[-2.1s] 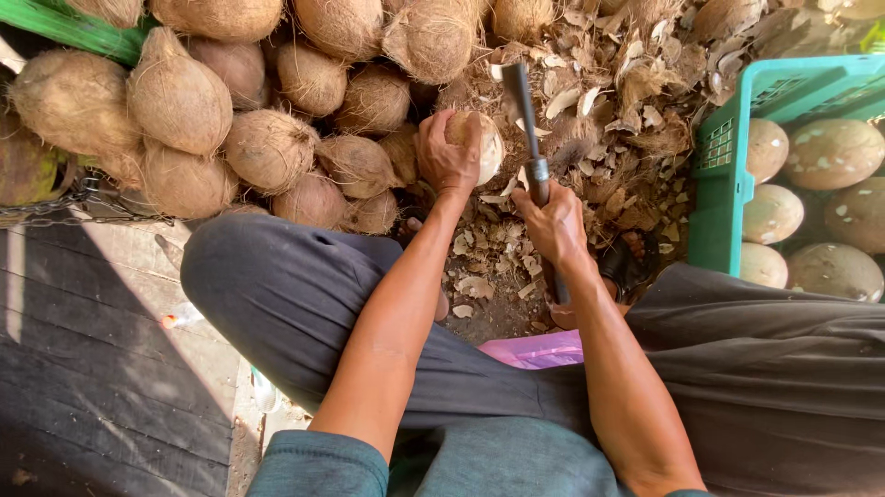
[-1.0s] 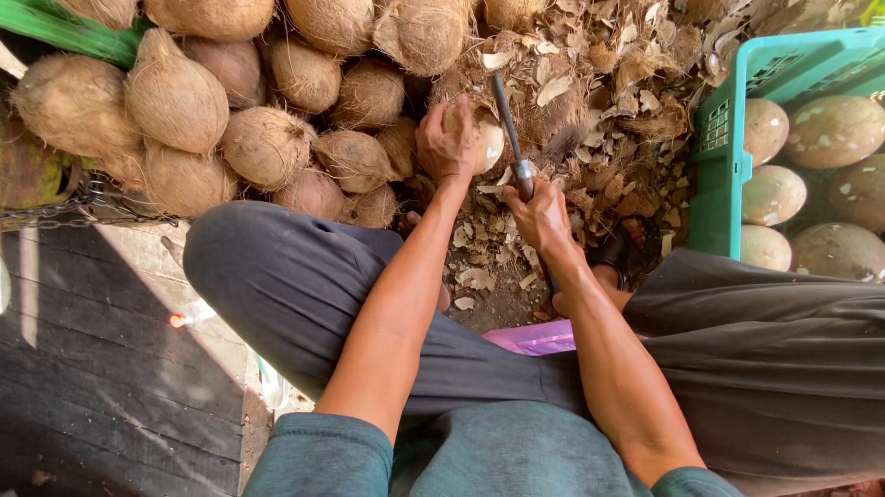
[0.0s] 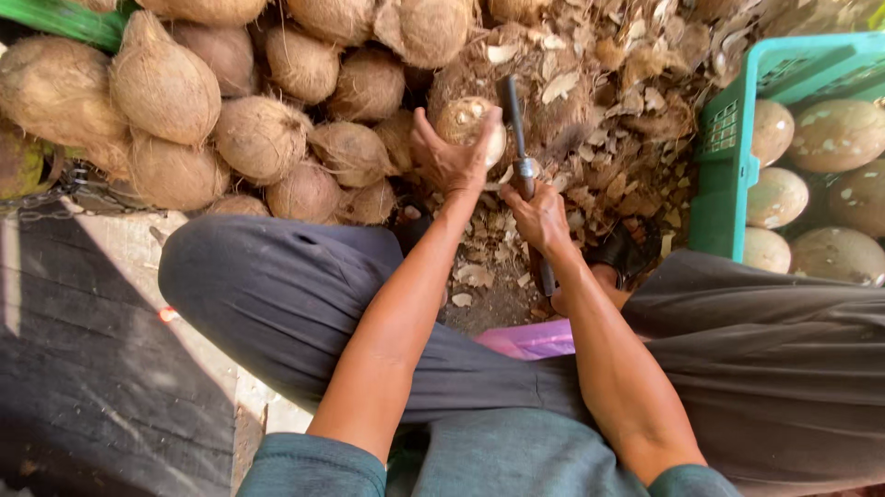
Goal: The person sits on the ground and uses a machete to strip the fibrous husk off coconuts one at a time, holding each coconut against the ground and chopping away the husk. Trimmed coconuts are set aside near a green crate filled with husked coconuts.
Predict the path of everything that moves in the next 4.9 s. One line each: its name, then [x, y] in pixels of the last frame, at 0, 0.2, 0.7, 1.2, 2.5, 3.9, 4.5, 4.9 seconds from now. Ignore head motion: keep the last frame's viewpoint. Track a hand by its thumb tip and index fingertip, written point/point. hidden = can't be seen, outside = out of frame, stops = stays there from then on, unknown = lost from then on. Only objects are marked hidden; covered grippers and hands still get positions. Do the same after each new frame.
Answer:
pale, partly trimmed coconut: [470, 131] [467, 134] [479, 128] [493, 123] [492, 126] [495, 125] [490, 125] [485, 126]
machete with a long dark handle: [524, 168] [534, 160] [559, 147] [550, 163] [569, 139] [559, 162] [542, 152] [533, 157]
left hand: [491, 115]/[420, 106] [488, 125]/[447, 110] [446, 76]/[465, 100] [469, 80]/[477, 106] [471, 82]/[478, 107] [479, 77]/[483, 103] [472, 81]/[478, 108] [472, 85]/[479, 108]
right hand: [508, 190]/[519, 207] [527, 182]/[535, 191] [534, 168]/[548, 190] [532, 179]/[536, 198] [537, 150]/[551, 180] [534, 162]/[545, 178] [522, 161]/[537, 187] [518, 179]/[531, 199]

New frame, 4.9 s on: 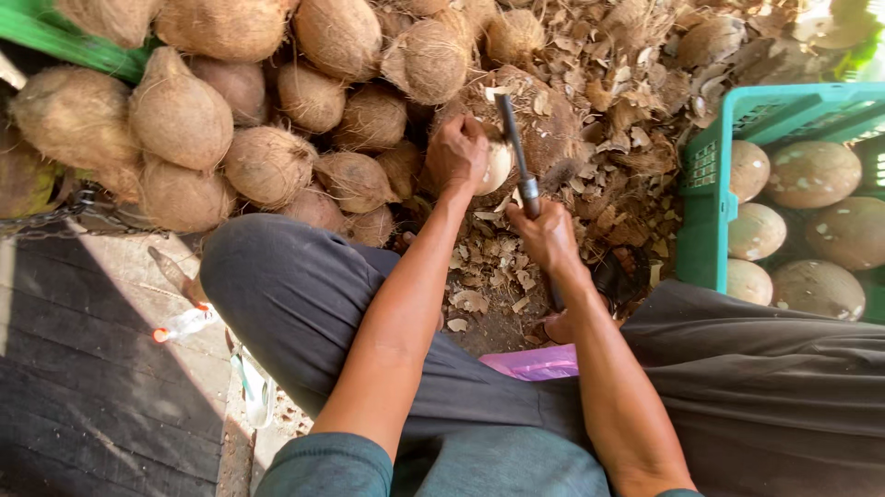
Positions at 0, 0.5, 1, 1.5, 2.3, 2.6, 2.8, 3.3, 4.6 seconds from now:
pale, partly trimmed coconut: [483, 159] [486, 159] [488, 158] [490, 160] [469, 166] [469, 168] [469, 169] [468, 167] [463, 164]
left hand: [471, 120]/[477, 141] [474, 116]/[476, 141] [478, 119]/[480, 140] [486, 122]/[485, 144] [471, 127]/[458, 134] [464, 133]/[463, 137] [467, 138]/[463, 133] [462, 129]/[451, 134] [486, 143]/[454, 129]
right hand: [514, 209]/[527, 228] [525, 210]/[536, 228] [518, 218]/[527, 230] [520, 212]/[530, 231] [516, 211]/[531, 225] [504, 222]/[516, 238] [520, 204]/[531, 224] [500, 221]/[518, 238] [513, 218]/[521, 228]

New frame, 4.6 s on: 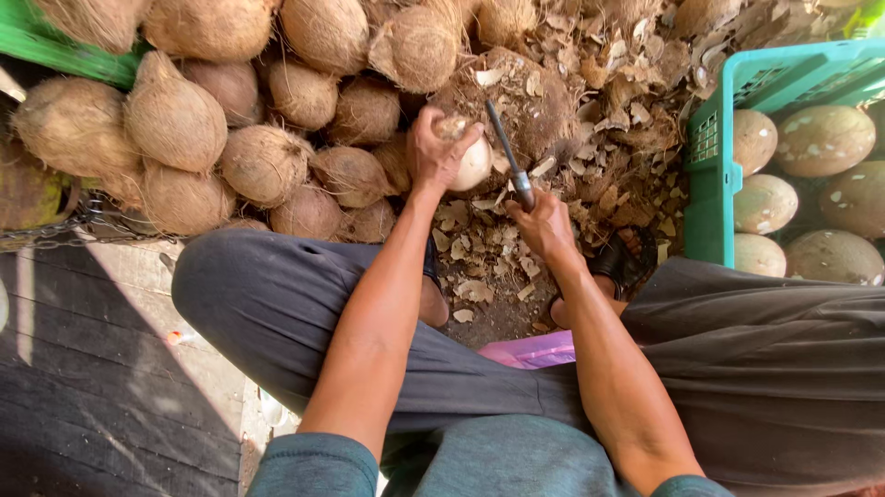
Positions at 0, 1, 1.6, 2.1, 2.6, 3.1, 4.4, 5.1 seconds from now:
pale, partly trimmed coconut: [460, 153] [460, 155] [462, 151] [470, 148] [462, 148] [457, 144] [476, 143] [481, 142]
machete with a long dark handle: [521, 182] [532, 185] [547, 158] [534, 172] [519, 178] [564, 149] [546, 160] [545, 166]
left hand: [481, 130]/[449, 118] [467, 123]/[456, 124] [459, 115]/[423, 131] [454, 113]/[434, 137] [437, 112]/[430, 139] [485, 154]/[436, 108] [453, 94]/[461, 123] [455, 98]/[467, 129]
right hand: [514, 204]/[523, 215] [526, 207]/[538, 220] [526, 176]/[540, 196] [522, 185]/[531, 207] [499, 190]/[521, 216] [545, 158]/[554, 182] [523, 174]/[537, 197] [520, 176]/[537, 205]

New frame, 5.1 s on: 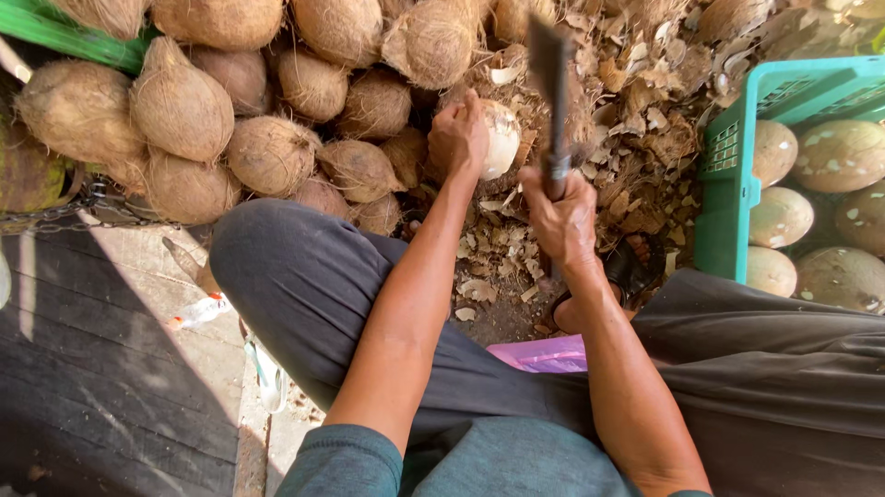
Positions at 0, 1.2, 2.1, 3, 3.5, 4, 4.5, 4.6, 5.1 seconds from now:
pale, partly trimmed coconut: [491, 138] [496, 135] [491, 141] [483, 147] [479, 148] [472, 144] [469, 146] stops
machete with a long dark handle: [556, 167] [563, 166] [539, 180] [549, 169] [548, 169] [533, 170] [520, 183] [529, 174] [515, 186]
left hand: [467, 91]/[477, 124] [484, 89]/[483, 122] [485, 88]/[481, 120] [475, 103]/[468, 127] [478, 106]/[471, 113] [462, 101]/[456, 105] [459, 105]/[455, 119] stops
right hand: [529, 176]/[545, 206] [539, 167]/[549, 196] [524, 196]/[537, 212] [525, 185]/[539, 208] [528, 193]/[541, 210] [520, 205]/[535, 220] [505, 209]/[513, 228] [506, 206]/[517, 215] [500, 211]/[510, 225]

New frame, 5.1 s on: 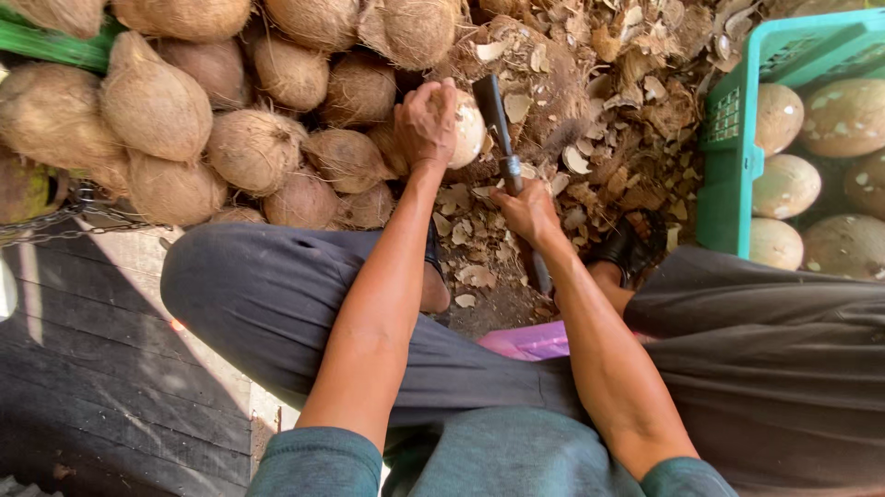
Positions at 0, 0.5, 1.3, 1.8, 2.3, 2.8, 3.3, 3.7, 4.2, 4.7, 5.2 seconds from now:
pale, partly trimmed coconut: [456, 128] [430, 114] [474, 118] [473, 116] [473, 119] [474, 117] [471, 116] [471, 120] [469, 118] [478, 114] [475, 124]
machete with a long dark handle: [510, 167] [528, 139] [590, 118] [538, 158] [517, 166] [527, 158] [525, 154] [536, 155] [527, 157] [535, 150] [548, 143]
left hand: [451, 86]/[443, 96] [446, 109]/[395, 94] [480, 93]/[439, 96] [462, 79]/[453, 99] [458, 79]/[458, 104] [459, 77]/[447, 98] [457, 74]/[450, 101] [456, 78]/[444, 97] [474, 74]/[451, 99] [467, 72]/[433, 95] [484, 94]/[452, 97]
right hand: [496, 193]/[507, 208] [513, 166]/[521, 170] [568, 141]/[581, 158] [527, 171]/[532, 188] [509, 170]/[523, 190] [513, 164]/[521, 188] [511, 170]/[517, 194] [524, 170]/[529, 187] [515, 185]/[523, 196] [528, 169]/[534, 189] [525, 166]/[533, 180]

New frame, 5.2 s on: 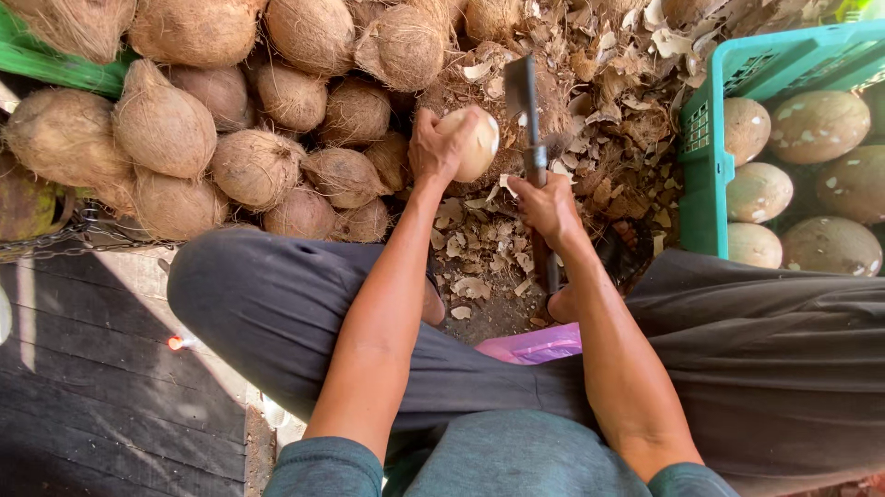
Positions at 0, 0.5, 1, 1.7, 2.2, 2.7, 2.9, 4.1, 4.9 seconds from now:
machete with a long dark handle: [535, 159] [533, 151] [515, 175] [536, 165] [527, 175] [503, 170] [510, 165] [511, 182] [521, 167]
left hand: [473, 115]/[443, 119] [467, 157]/[453, 107] [453, 110]/[446, 108] [457, 113]/[454, 125] [453, 111]/[449, 118] [447, 112]/[451, 120] [458, 124]/[449, 123] [459, 106]/[447, 112] [458, 114]/[444, 110]
right hand: [514, 181]/[523, 194] [511, 172]/[526, 192] [501, 194]/[514, 210] [516, 180]/[526, 202] [504, 186]/[516, 207] [491, 192]/[499, 209] [497, 196]/[510, 211] [501, 191]/[513, 209] [509, 197]/[521, 209]

